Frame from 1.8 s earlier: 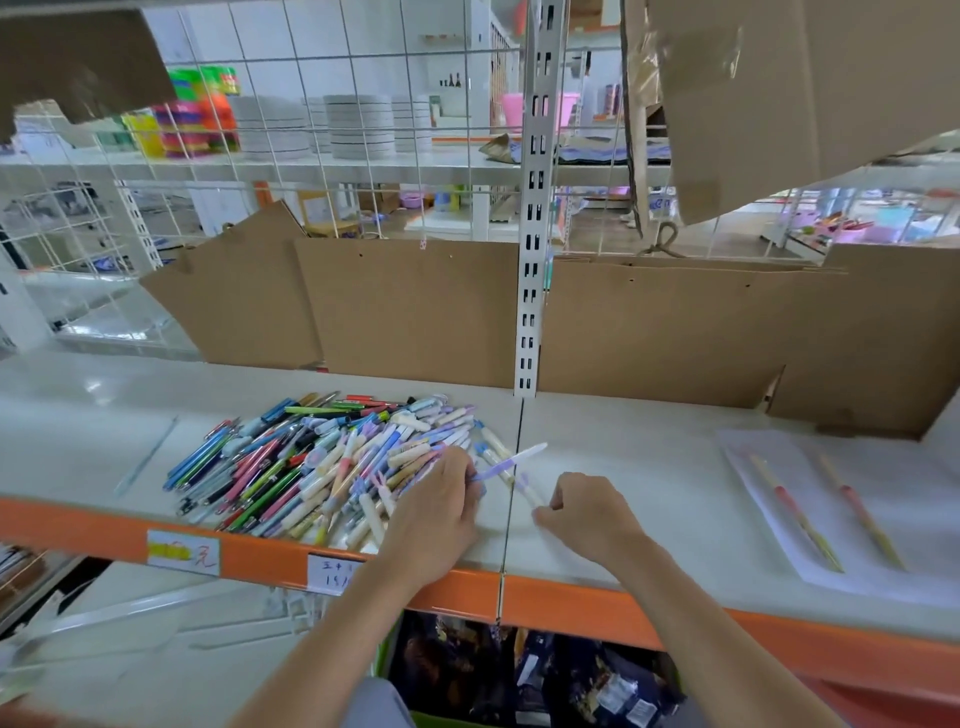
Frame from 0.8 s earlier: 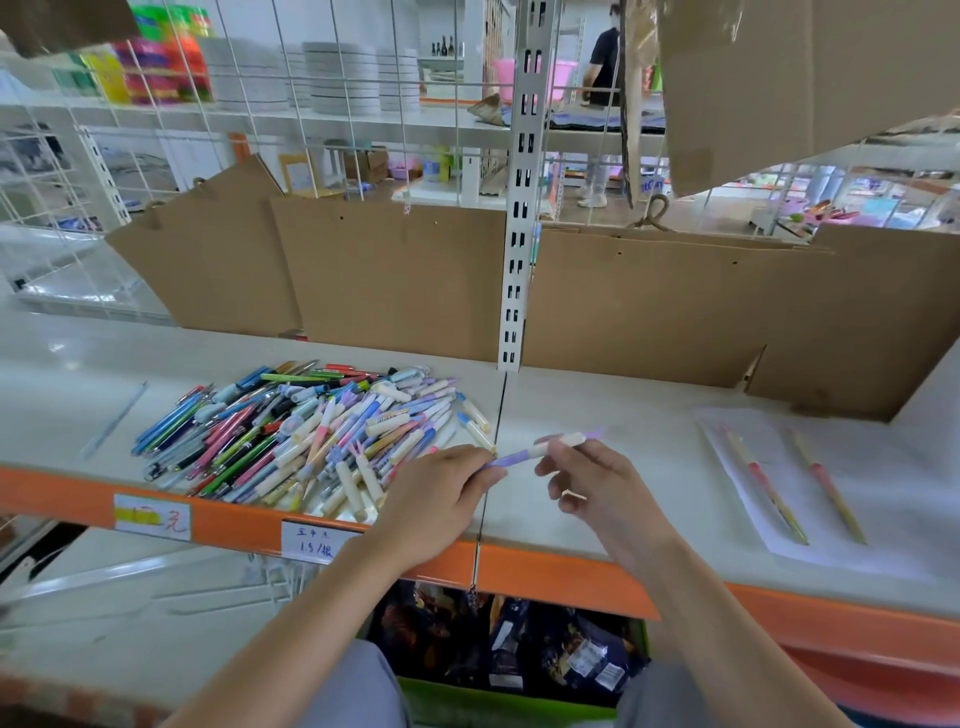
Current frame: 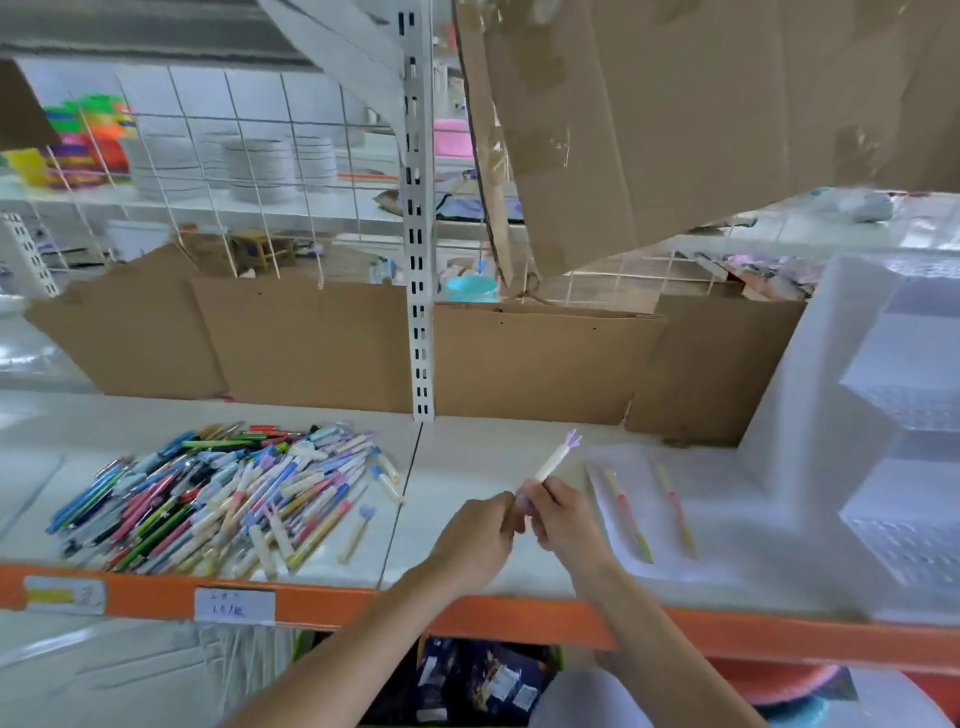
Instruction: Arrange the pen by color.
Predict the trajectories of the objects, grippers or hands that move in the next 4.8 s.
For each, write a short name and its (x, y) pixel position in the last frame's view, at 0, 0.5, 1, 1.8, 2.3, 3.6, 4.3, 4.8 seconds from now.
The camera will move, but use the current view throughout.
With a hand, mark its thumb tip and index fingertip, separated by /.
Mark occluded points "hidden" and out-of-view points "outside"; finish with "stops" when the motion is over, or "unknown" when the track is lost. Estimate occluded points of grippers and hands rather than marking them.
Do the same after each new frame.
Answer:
purple and white pen: (545, 470) (582, 490) (616, 508) stops
blue, white and pink pen: hidden hidden hidden (339, 503) (345, 490) (446, 468) (570, 479) (584, 483)
left hand: (523, 491)/(517, 528) (461, 525)/(468, 521) (357, 524)/(354, 514) (340, 500)/(330, 497) (337, 497)/(332, 507) (407, 490)/(402, 496) (549, 485)/(548, 513) (561, 501)/(555, 501)
right hand: (529, 489)/(524, 509) (607, 484)/(617, 478) (448, 504)/(443, 503) (435, 527)/(427, 529) (392, 487)/(400, 487) (476, 448)/(475, 457) (573, 464)/(566, 482) (580, 477)/(579, 488)

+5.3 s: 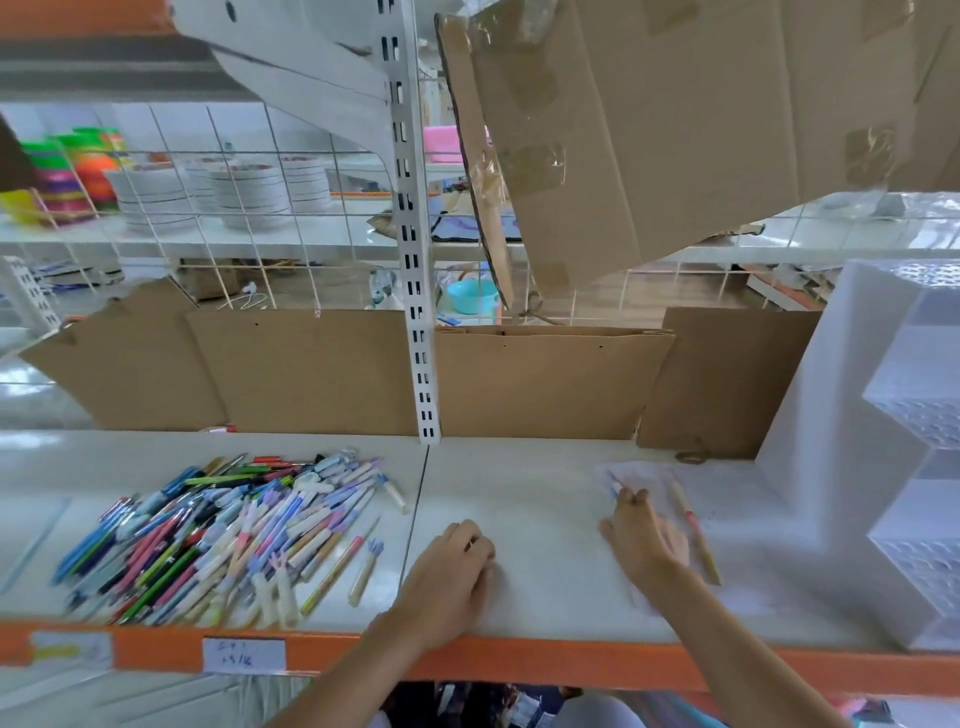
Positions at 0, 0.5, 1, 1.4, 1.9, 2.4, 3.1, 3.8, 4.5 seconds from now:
blue, white and pink pen: (615, 528) (631, 544) stops
pale blue and white pen: hidden hidden hidden hidden (333, 524) (390, 533) (429, 548) (513, 508) hidden
white pen cap with pale blue tip: (365, 572) (365, 572) (365, 572) (365, 572) (394, 556) (479, 526) (459, 535) (533, 493) hidden
left hand: (487, 562)/(494, 556) (333, 546)/(335, 545) (332, 538)/(329, 520) (329, 532)/(331, 523) (332, 537)/(330, 517) (376, 546)/(379, 547) (394, 563)/(394, 568) (487, 525)/(481, 552) (492, 563)/(499, 554)
right hand: (613, 506)/(617, 506) (441, 551)/(435, 546) (435, 545)/(432, 543) (401, 502)/(406, 496) (391, 563)/(410, 566) (461, 530)/(454, 537) (445, 540)/(432, 543) (506, 500)/(504, 529) (600, 523)/(614, 489)

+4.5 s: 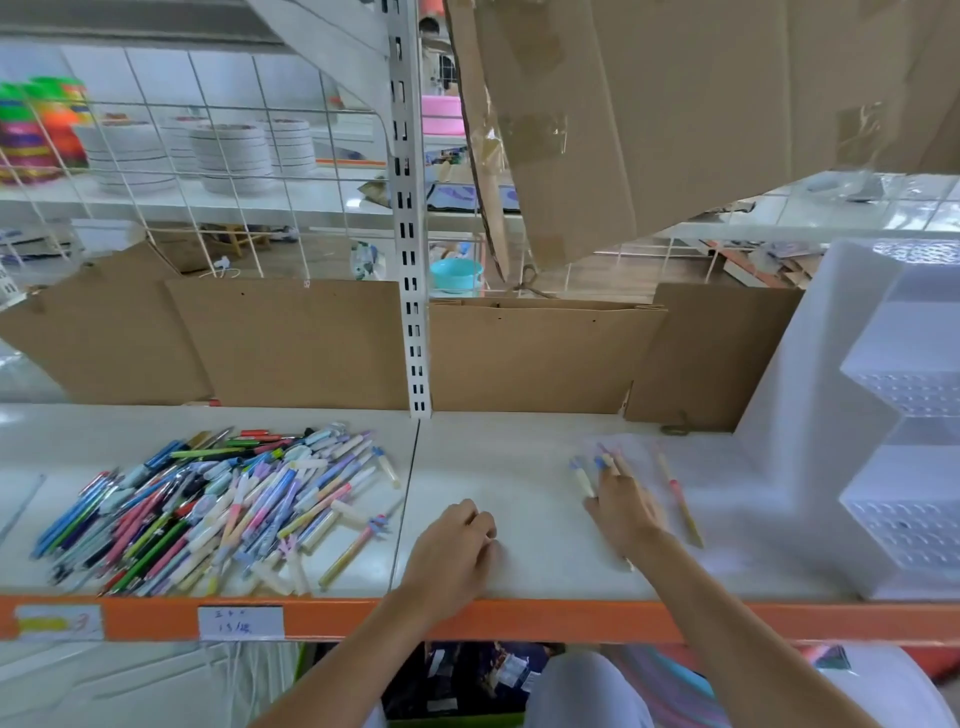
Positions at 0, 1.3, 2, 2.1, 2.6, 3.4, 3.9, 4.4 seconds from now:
yellow and blue pen: hidden hidden (375, 460) (413, 492) (411, 515) (422, 506) (431, 501) (437, 499)
left hand: (487, 531)/(493, 522) (333, 488)/(324, 481) (343, 472)/(345, 485) (373, 499)/(375, 516) (368, 520)/(377, 529) (379, 506)/(388, 516) (382, 505)/(392, 518) (396, 510)/(398, 523)
right hand: (589, 492)/(602, 460) (410, 514)/(416, 520) (452, 492)/(448, 512) (460, 491)/(451, 506) (493, 495)/(483, 497) (505, 476)/(502, 484) (489, 482)/(479, 484) (478, 476)/(471, 483)

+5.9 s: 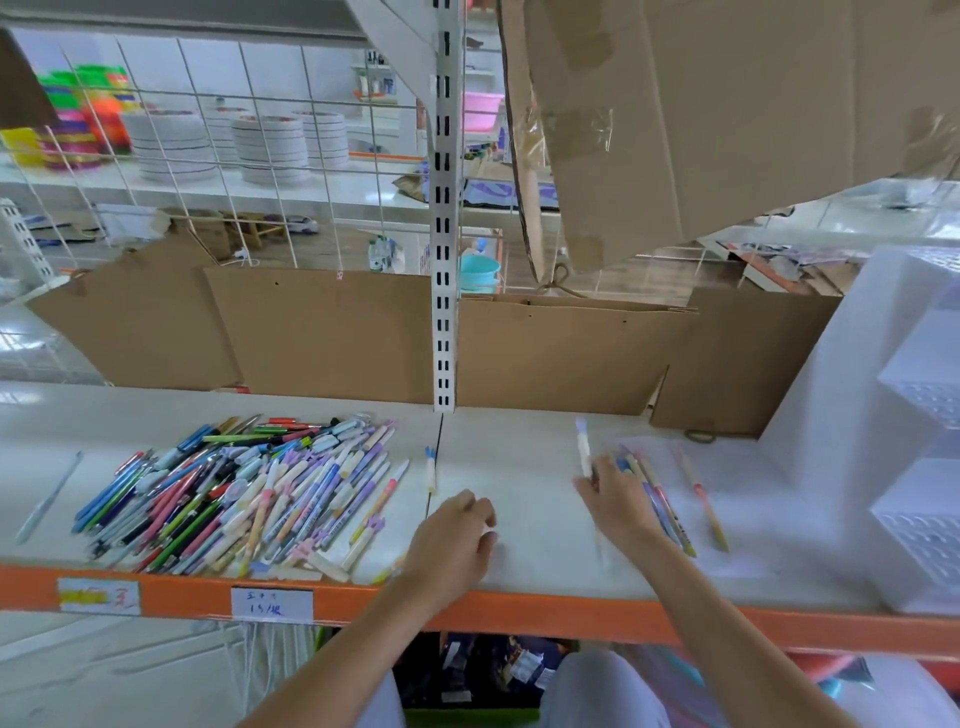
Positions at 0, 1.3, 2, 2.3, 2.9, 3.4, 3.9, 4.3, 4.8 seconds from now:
pink and yellow pen: (408, 522) (408, 522) (378, 515) (385, 507) (409, 510) (429, 513) stops
purple and white pen: hidden hidden hidden hidden hidden (373, 479) (414, 498) (423, 499) (461, 478)
left hand: (493, 516)/(493, 508) (380, 500)/(369, 488) (318, 536)/(327, 532) (318, 551)/(320, 534) (347, 503)/(353, 497) (351, 488)/(350, 491) (389, 509)/(394, 524) (397, 513)/(403, 528) (438, 491)/(440, 524)
right hand: (582, 473)/(591, 479) (427, 517)/(415, 493) (385, 520)/(372, 508) (385, 529)/(373, 511) (418, 519)/(407, 514) (400, 539)/(429, 519) (463, 473)/(453, 481) (476, 470)/(466, 477) (465, 459)/(458, 479)

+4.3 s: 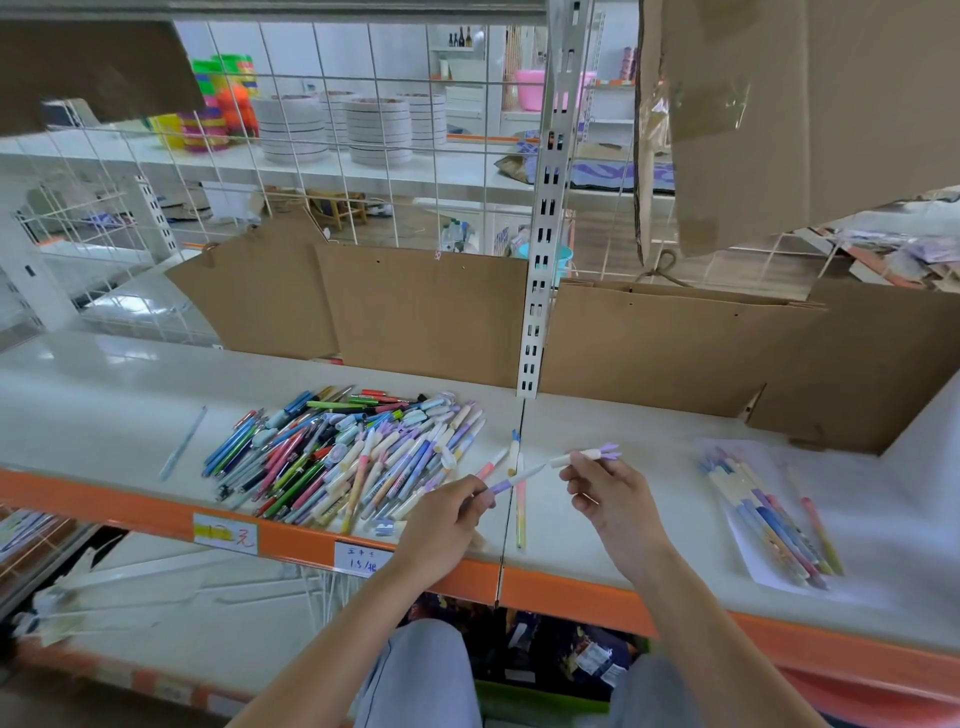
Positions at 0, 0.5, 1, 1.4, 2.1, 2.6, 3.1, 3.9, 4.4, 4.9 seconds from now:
purple and white pen: (513, 480) (557, 464) (649, 473) (724, 487) hidden hidden hidden hidden hidden hidden
pink and yellow pen: (486, 470) (486, 470) (486, 470) (486, 470) (486, 470) (469, 476) (490, 470) (561, 497) (634, 455) (724, 495)
left hand: (487, 491)/(493, 506) (533, 474)/(535, 506) (620, 490)/(608, 512) (618, 525)/(627, 513) (472, 514)/(478, 502) (457, 494)/(454, 472) (472, 481)/(469, 475) (515, 512)/(502, 523) (588, 483)/(593, 512) (602, 526)/(614, 511)
right hand: (570, 457)/(560, 463) (561, 445)/(553, 465) (629, 473)/(624, 497) (733, 502)/(737, 491) (522, 505)/(519, 495) (521, 496)/(526, 492) (569, 505)/(570, 512) (571, 490)/(564, 495) (605, 463)/(593, 483) (717, 500)/(723, 500)

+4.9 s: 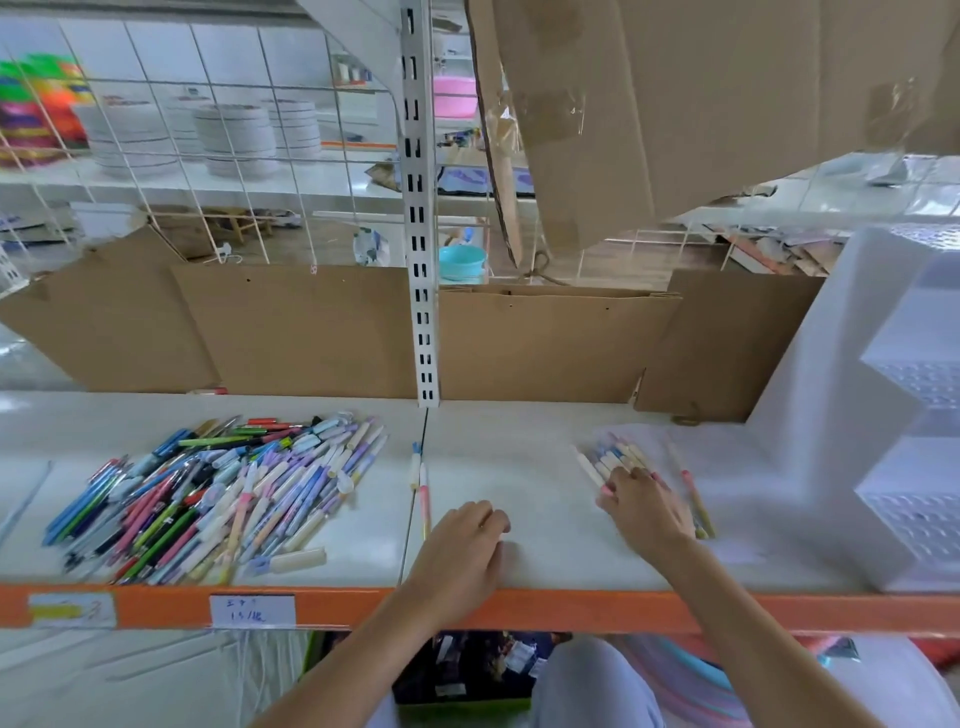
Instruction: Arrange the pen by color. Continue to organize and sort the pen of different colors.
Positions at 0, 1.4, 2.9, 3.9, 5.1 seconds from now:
pink and yellow pen: (600, 482) (622, 493) stops
pink and blue pen: hidden (322, 494) (366, 501) (425, 537) (425, 537)
purple and white pen: hidden hidden hidden (369, 458) (447, 489)
left hand: (499, 528)/(511, 511) (325, 522)/(300, 520) (335, 502)/(335, 503) (353, 464)/(341, 451) (419, 504)/(415, 518)
right hand: (606, 485)/(614, 483) (419, 524)/(418, 528) (421, 512)/(417, 522) (452, 492)/(452, 514) (467, 466)/(457, 482)

